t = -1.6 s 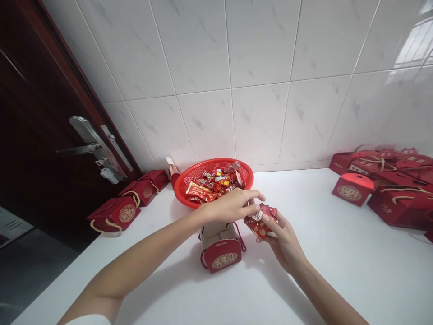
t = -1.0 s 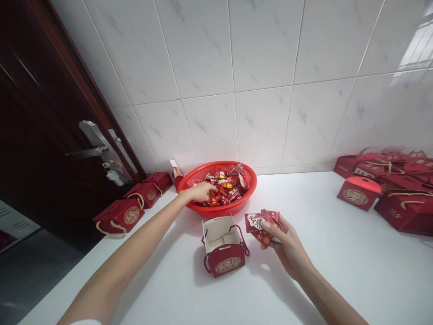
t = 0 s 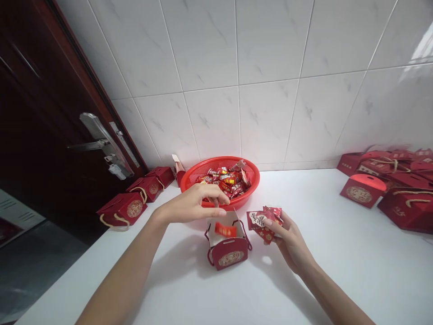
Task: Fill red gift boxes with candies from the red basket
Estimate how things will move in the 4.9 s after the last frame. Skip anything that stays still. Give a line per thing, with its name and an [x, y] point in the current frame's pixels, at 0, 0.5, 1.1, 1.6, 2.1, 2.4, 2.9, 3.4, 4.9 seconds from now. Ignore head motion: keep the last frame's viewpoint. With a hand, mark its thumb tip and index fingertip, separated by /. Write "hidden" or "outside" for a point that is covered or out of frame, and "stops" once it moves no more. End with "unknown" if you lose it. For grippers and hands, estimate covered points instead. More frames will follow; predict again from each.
red gift box with red cord handles: [228, 246] [228, 248] [229, 260] [229, 260] [230, 260] [229, 264] [230, 256] [226, 242] [228, 240]
bunch of red candy packets: [268, 225] [265, 214] [221, 216] [220, 234] [226, 255] [223, 261] [228, 252] hidden hidden
dark red candy packet with white label: [256, 219] [248, 211] hidden hidden hidden hidden hidden hidden hidden
left hand: [226, 212]/[226, 210] [213, 231]/[226, 218] [209, 249]/[222, 233] [209, 250]/[223, 234] [207, 255]/[232, 226] [207, 253]/[230, 226] [218, 240]/[232, 220] unknown
right hand: [264, 217]/[263, 215] [252, 213]/[258, 206] [213, 241]/[215, 220] [218, 230]/[213, 231] [233, 242]/[216, 248] [233, 250]/[231, 266] [242, 232]/[237, 225] [237, 249]/[237, 248] [239, 231]/[252, 228]

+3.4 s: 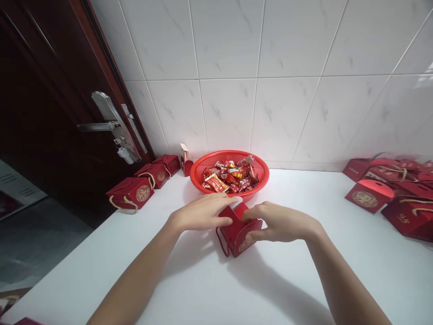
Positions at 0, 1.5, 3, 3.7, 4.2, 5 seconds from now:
red gift box with red cord handles: [239, 231] [240, 229] [241, 230] [265, 233] [266, 233] [283, 242]
right hand: [250, 239]/[249, 237] [249, 222]/[262, 220] [249, 212]/[253, 221] [278, 212]/[280, 206] [282, 220]/[280, 210] [280, 210]/[283, 205]

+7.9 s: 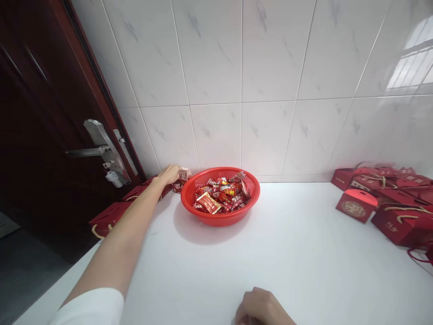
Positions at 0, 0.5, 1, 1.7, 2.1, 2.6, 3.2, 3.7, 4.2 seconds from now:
cream and red gift box with cartoon couple: [181, 179] [181, 181] [195, 200] [236, 257] [238, 243] [238, 250] [235, 240] stops
left hand: [183, 175]/[183, 175] [194, 169]/[191, 170] unknown

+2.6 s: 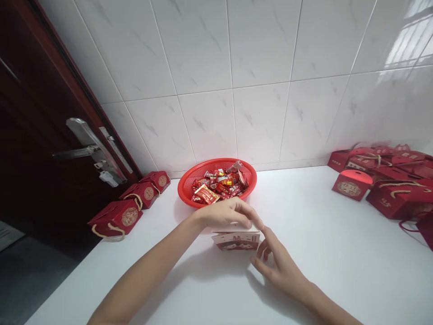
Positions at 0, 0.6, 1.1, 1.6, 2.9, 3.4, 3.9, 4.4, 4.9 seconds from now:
cream and red gift box with cartoon couple: [236, 237] [233, 227] stops
pale pink square snack packet: hidden hidden hidden hidden [207, 169] [207, 167] [211, 165] [229, 164] [242, 159]
left hand: [250, 228]/[263, 232] [238, 188]/[246, 185] [232, 179]/[238, 174] [246, 181]/[245, 179] [205, 179]/[210, 173] [207, 175]/[207, 162] [215, 172]/[209, 158] [227, 171]/[226, 162] [224, 176]/[225, 173]
right hand: [255, 256]/[251, 226] [252, 241]/[253, 227] [252, 244]/[252, 229] [253, 247]/[250, 231] [254, 249]/[247, 236] [255, 250]/[247, 235] [264, 224]/[261, 220] [233, 168]/[237, 170] [245, 164]/[246, 166]

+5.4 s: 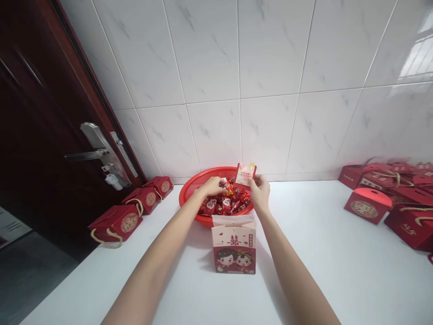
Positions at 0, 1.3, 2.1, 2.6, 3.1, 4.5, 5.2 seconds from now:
pale pink square snack packet: [246, 174] [250, 176] [216, 207] stops
red and clear candy packet: hidden hidden [232, 165] [246, 173] stops
left hand: [225, 191]/[221, 189] [230, 191]/[234, 181] [235, 167]/[234, 164] [246, 183]/[245, 183] [250, 198]/[250, 196] [231, 182]/[230, 183] [229, 170]/[225, 177]
right hand: [250, 177]/[250, 178] [255, 178]/[259, 176] [234, 179]/[237, 180] [245, 174]/[249, 175] [248, 170]/[251, 175] [249, 171]/[251, 175] [248, 174]/[250, 175]

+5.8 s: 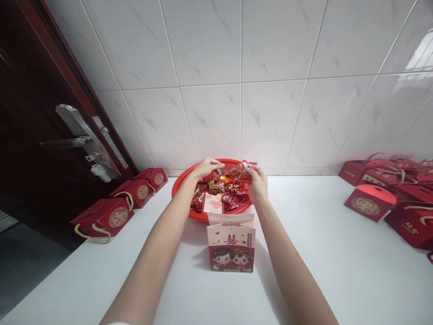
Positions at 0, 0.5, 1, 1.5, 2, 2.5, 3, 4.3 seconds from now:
gold and red wrapped candy: hidden hidden [222, 177] [224, 165] [225, 168] hidden hidden hidden
left hand: [228, 166]/[223, 170] [224, 174]/[226, 174] [224, 183]/[225, 178] [231, 170]/[226, 169] [229, 164]/[224, 170] [224, 188]/[223, 177] [224, 173]/[217, 176] [230, 169]/[229, 168]

